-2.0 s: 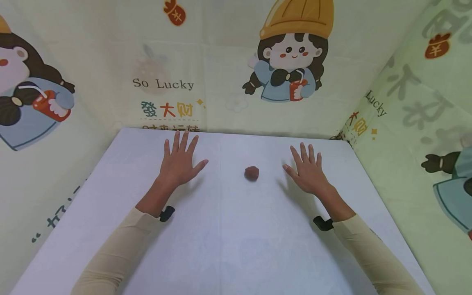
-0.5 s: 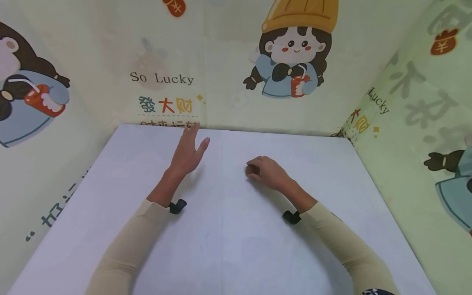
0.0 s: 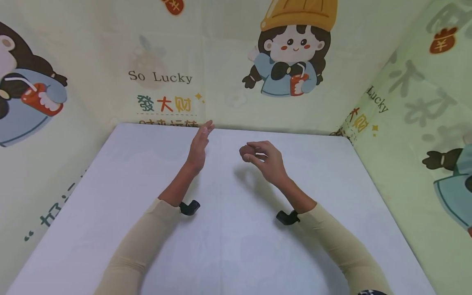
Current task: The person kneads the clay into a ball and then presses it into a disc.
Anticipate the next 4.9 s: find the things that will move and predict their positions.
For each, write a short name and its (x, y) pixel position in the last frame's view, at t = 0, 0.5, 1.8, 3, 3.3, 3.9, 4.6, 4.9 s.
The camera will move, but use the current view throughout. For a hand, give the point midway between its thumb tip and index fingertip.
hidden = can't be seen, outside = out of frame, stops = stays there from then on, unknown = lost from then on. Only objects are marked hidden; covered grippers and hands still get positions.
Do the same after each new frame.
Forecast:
brown clay ball: (247, 152) (233, 150) (237, 154) (237, 155) (245, 155) (240, 152) (234, 150) (239, 151)
left hand: (208, 124) (226, 125) (226, 121) (231, 122) (240, 130) (225, 113) (215, 103) (231, 112)
right hand: (246, 151) (235, 146) (242, 114) (243, 116) (255, 107) (247, 114) (241, 128) (247, 124)

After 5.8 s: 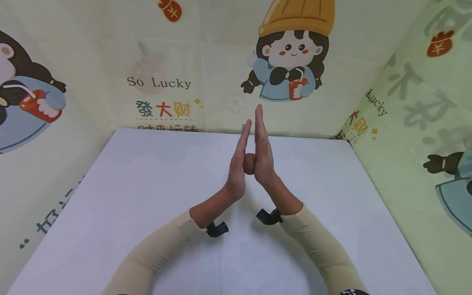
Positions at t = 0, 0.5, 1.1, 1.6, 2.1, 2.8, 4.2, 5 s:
brown clay ball: (249, 164) (244, 161) (234, 157) (232, 156) (242, 157) (251, 157) (233, 150) (232, 156)
left hand: (243, 135) (231, 123) (212, 108) (214, 109) (232, 120) (244, 133) (211, 104) (216, 114)
right hand: (261, 121) (251, 129) (242, 137) (241, 139) (250, 128) (264, 113) (242, 133) (245, 137)

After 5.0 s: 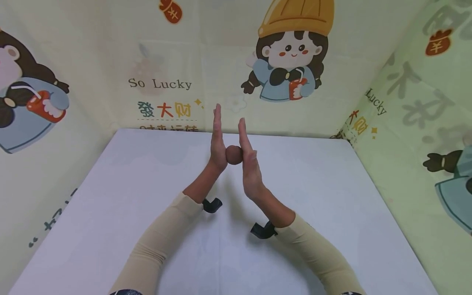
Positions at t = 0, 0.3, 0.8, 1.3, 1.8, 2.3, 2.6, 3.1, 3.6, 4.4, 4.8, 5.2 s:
brown clay ball: (234, 155) (238, 155) (247, 158) (251, 159) (248, 159) (242, 159) (237, 158) (234, 156) (241, 156) (248, 154) (251, 159) (249, 162)
left hand: (217, 113) (226, 120) (239, 132) (244, 135) (237, 129) (230, 121) (222, 115) (216, 112) (229, 121) (241, 130) (243, 133) (239, 133)
right hand: (246, 135) (250, 129) (260, 119) (267, 115) (259, 122) (252, 130) (247, 135) (244, 137) (250, 130) (260, 114) (264, 118) (259, 127)

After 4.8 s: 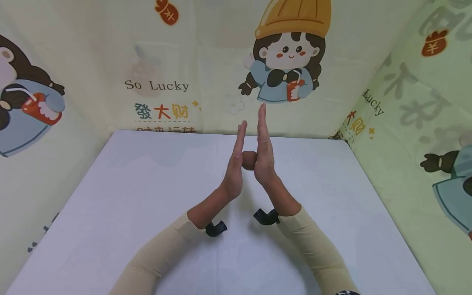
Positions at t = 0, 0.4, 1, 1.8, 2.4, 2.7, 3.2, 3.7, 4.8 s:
brown clay ball: (249, 161) (247, 164) (237, 159) (232, 158) (235, 159) (239, 162) (245, 165) (246, 164) (230, 165)
left hand: (241, 135) (236, 135) (225, 119) (216, 115) (225, 125) (231, 132) (238, 141) (237, 140) (208, 118)
right hand: (262, 119) (257, 128) (246, 135) (241, 140) (244, 136) (248, 132) (256, 127) (256, 126) (239, 149)

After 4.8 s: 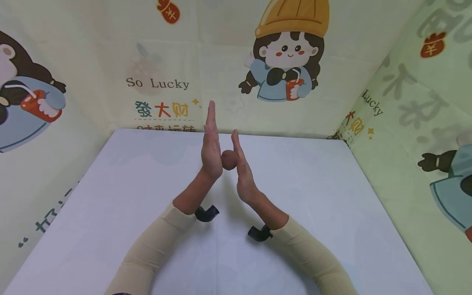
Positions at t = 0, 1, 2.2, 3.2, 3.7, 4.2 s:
brown clay ball: (229, 160) (231, 159) (248, 162) (240, 160) (234, 157) (233, 156)
left hand: (208, 113) (217, 121) (242, 143) (228, 128) (218, 113) (216, 114)
right hand: (238, 145) (240, 141) (262, 120) (249, 132) (242, 139) (242, 141)

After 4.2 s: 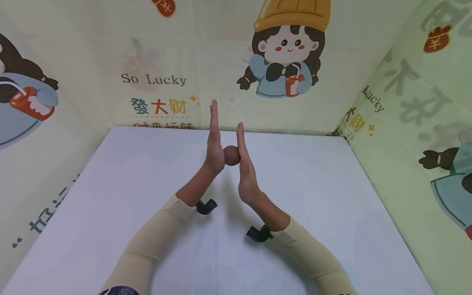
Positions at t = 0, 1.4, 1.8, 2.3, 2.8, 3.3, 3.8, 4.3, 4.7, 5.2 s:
brown clay ball: (232, 156) (249, 161) (250, 161) (245, 159) (236, 156) (230, 155) (232, 158) (240, 159) stops
left hand: (214, 112) (243, 139) (244, 138) (235, 129) (223, 114) (215, 110) (223, 120) (233, 130) (236, 136) (234, 135)
right hand: (242, 141) (266, 119) (266, 118) (254, 126) (246, 132) (240, 138) (242, 136) (252, 127) (256, 122) (252, 124)

